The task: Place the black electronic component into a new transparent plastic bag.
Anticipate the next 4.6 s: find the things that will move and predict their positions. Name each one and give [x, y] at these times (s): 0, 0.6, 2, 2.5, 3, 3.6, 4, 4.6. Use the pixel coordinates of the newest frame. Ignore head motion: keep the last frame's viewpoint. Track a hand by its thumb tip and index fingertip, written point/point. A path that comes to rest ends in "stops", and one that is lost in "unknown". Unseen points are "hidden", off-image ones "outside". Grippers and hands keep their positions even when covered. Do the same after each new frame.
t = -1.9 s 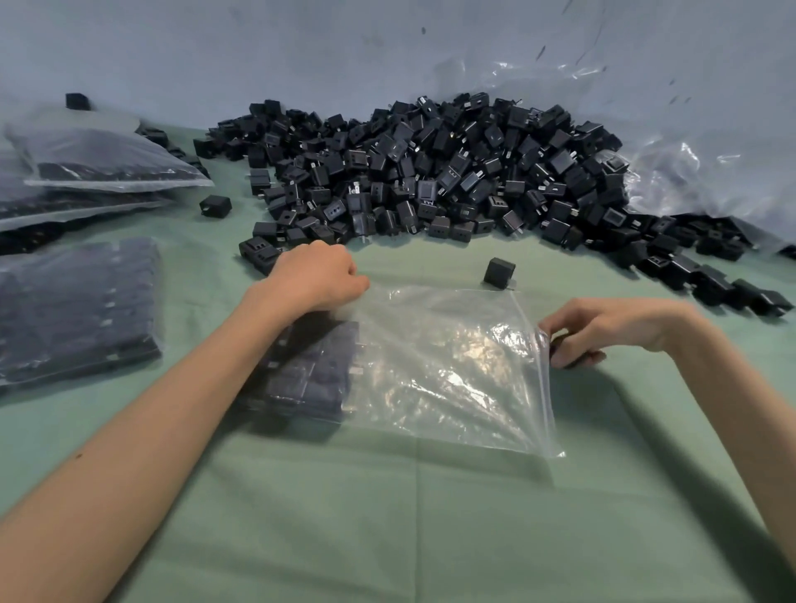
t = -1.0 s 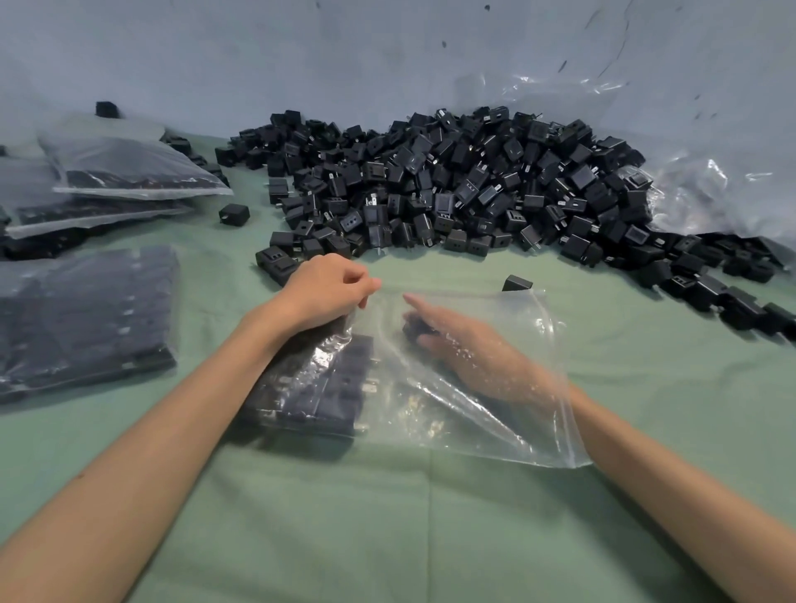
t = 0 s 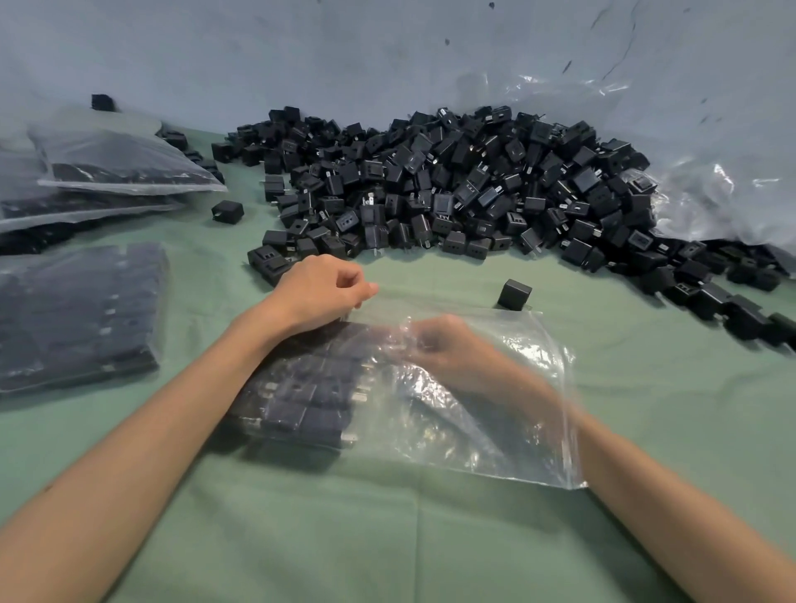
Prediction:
clear zip bag partly filled with chargers: [410, 392] [403, 383] [408, 375] [413, 379] [414, 387] [416, 395] [407, 384] [413, 390]
black USB charger: [358, 339] [346, 325] stops
black USB charger: [514, 295] [514, 295] [515, 358] [409, 327] [375, 320] [354, 316] [337, 297] [337, 297]
left hand: [379, 279]/[355, 305] [376, 280]/[353, 306] [377, 279]/[354, 304] [378, 281]/[354, 304] [374, 283]/[353, 302] [356, 263]/[340, 285] [316, 212]/[310, 240] [312, 226]/[329, 253]
right hand: [383, 354]/[360, 356] [546, 289]/[528, 294] [524, 389]/[478, 335] [421, 330]/[406, 333] [400, 320]/[388, 302] [389, 340]/[365, 314] [496, 371]/[473, 368] [486, 251]/[479, 227]

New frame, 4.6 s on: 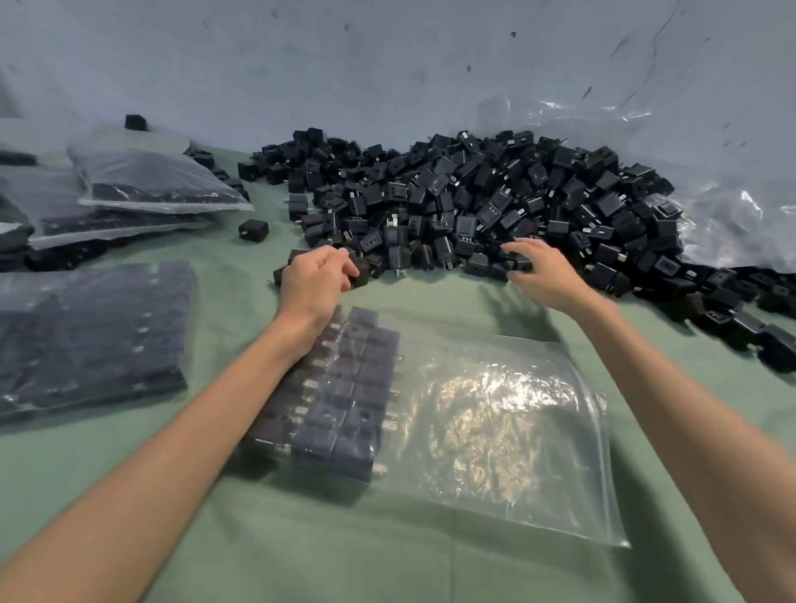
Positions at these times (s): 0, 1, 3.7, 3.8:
black USB charger: [519, 261] [554, 424] [412, 331] [413, 332]
left hand: [341, 248]/[357, 275] [348, 254]/[364, 283] [401, 311]/[407, 313] [407, 317]/[416, 314]
right hand: [510, 274]/[502, 249] [570, 433]/[548, 427] [409, 348]/[394, 345] [446, 363]/[435, 330]

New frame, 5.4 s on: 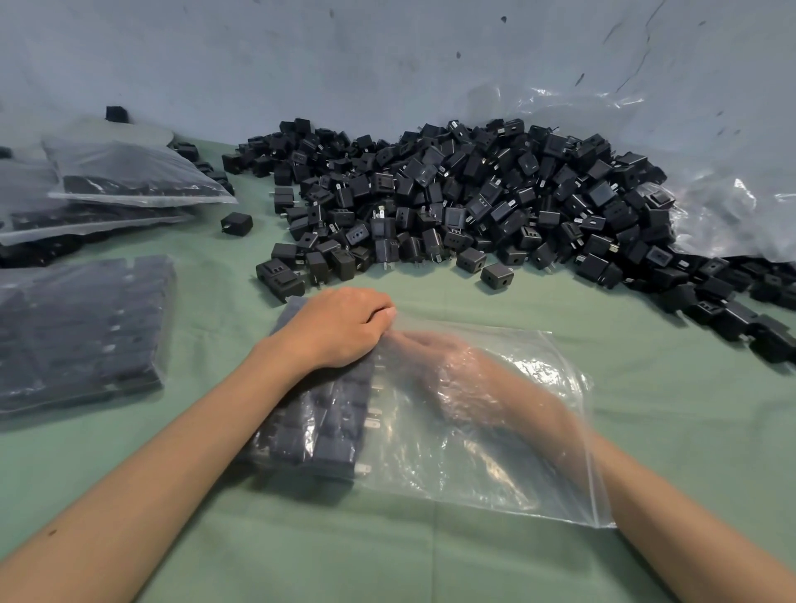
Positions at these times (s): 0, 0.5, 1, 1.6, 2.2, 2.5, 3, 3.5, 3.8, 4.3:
black USB charger: [498, 275] [498, 275] [498, 275] [491, 272] [615, 379] [606, 394] [518, 423] [479, 410] [431, 391] [405, 459]
left hand: [390, 304]/[383, 324] [392, 306]/[392, 315] stops

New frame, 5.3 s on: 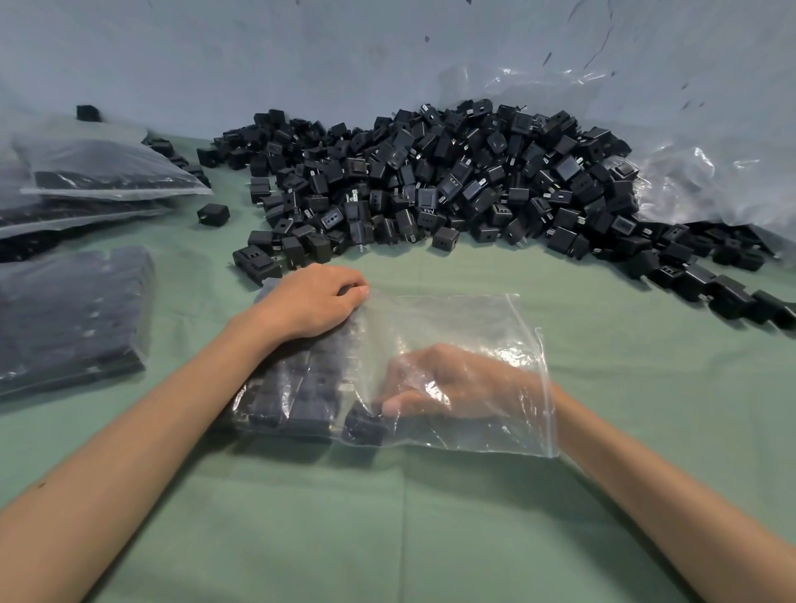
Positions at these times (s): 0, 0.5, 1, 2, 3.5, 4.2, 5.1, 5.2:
black USB charger: [444, 239] [444, 239] [444, 239] [444, 239] [444, 239] [458, 247] [470, 366] [445, 363]
right hand: [383, 401]/[383, 407] [372, 404]/[364, 408] [358, 411]/[364, 408] [379, 421]/[388, 413] [530, 356]/[519, 359] [441, 265]/[454, 254] [467, 387]/[447, 347] [441, 384]/[420, 344]

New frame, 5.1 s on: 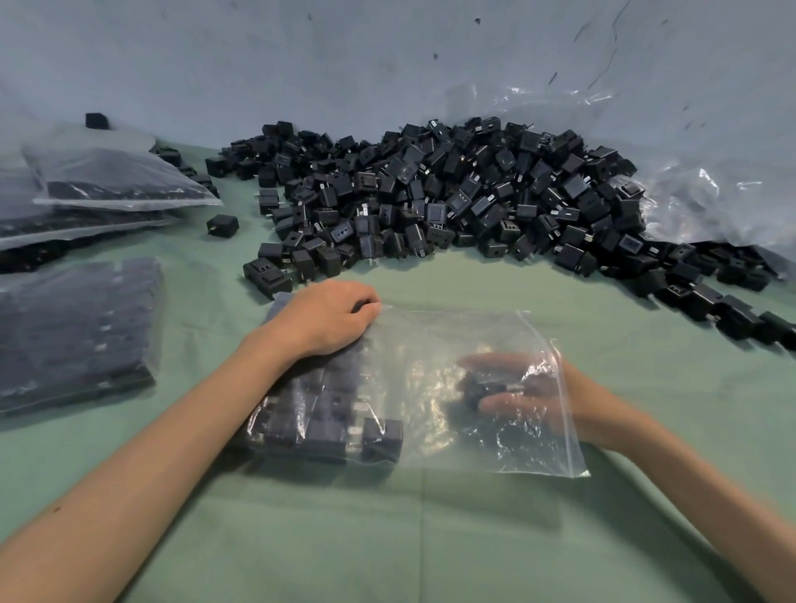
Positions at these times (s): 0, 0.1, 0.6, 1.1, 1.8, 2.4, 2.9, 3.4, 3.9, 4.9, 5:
black USB charger: [485, 387] [461, 383] [394, 406] [389, 407] [399, 409] [389, 413] stops
right hand: [481, 407]/[461, 366] [457, 405]/[435, 363] [402, 399]/[378, 379] [403, 410]/[378, 379] [398, 402]/[375, 385] [397, 419]/[403, 412] [397, 426]/[406, 425] [401, 444]/[403, 433] [402, 434]/[414, 412] [398, 414]/[376, 403] [408, 412]/[381, 389]

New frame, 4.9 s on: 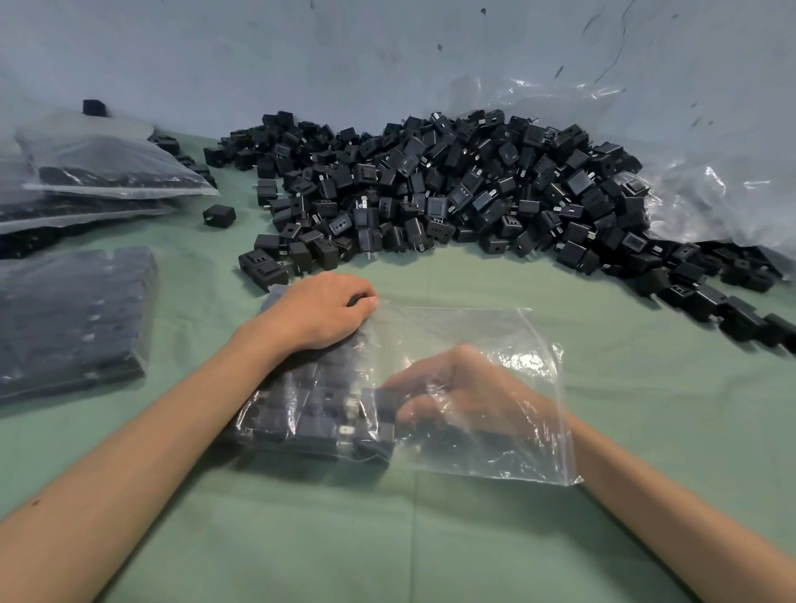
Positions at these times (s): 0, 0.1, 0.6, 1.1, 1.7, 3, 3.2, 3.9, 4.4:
clear zip bag partly filled with chargers: [404, 390] [406, 387] [412, 396] [420, 397] [412, 388] stops
black USB charger: hidden hidden hidden [520, 259] [526, 390] [384, 385] stops
black USB charger: hidden hidden hidden hidden [525, 264] [525, 264] [525, 264] [525, 264] [533, 285]
right hand: [392, 411]/[370, 398] [403, 409]/[376, 385] [539, 242]/[531, 230] [507, 267]/[513, 263] [526, 403]/[519, 393] [413, 380]/[398, 376] [406, 373]/[394, 375] [545, 292]/[527, 284] [522, 295]/[519, 289]

